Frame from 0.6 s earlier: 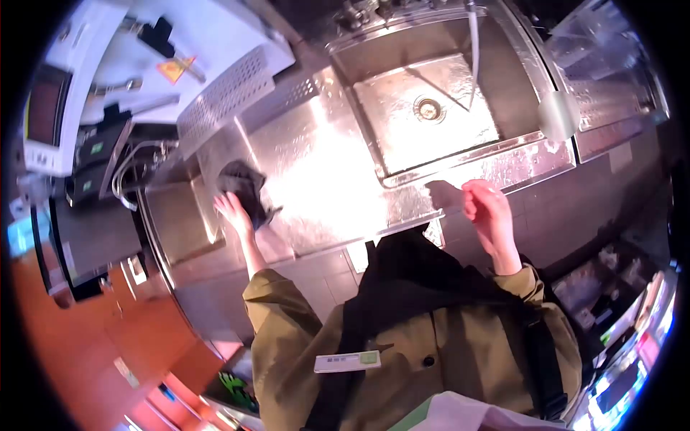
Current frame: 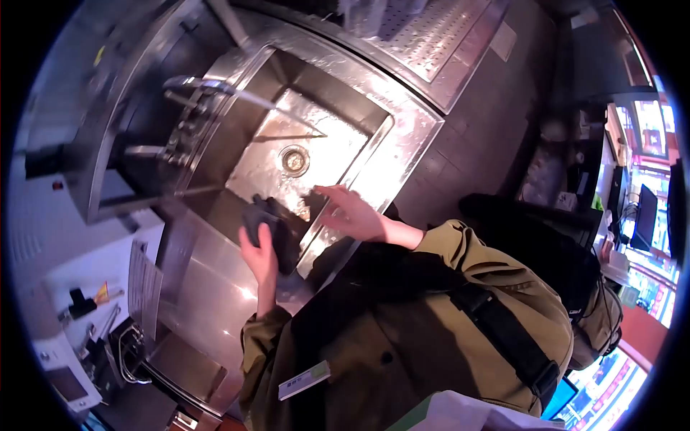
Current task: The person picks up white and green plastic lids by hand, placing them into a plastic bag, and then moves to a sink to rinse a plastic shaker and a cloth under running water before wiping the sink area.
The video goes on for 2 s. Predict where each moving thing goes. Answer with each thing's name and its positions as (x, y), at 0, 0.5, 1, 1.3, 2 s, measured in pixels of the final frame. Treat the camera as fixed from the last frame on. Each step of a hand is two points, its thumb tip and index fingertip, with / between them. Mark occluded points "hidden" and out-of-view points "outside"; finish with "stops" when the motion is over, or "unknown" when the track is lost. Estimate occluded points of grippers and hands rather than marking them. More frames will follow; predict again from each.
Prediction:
dark gray cloth: (270, 231) (415, 110) (336, 49) (353, 73) (293, 121)
left hand: (259, 225)/(254, 220) (438, 125)/(424, 100) (334, 48)/(319, 41) (327, 71)/(318, 80) (288, 129)/(279, 125)
right hand: (322, 222)/(317, 189) (461, 99)/(456, 91) (398, 91)/(393, 78) (354, 81)/(355, 64) (279, 112)/(273, 113)

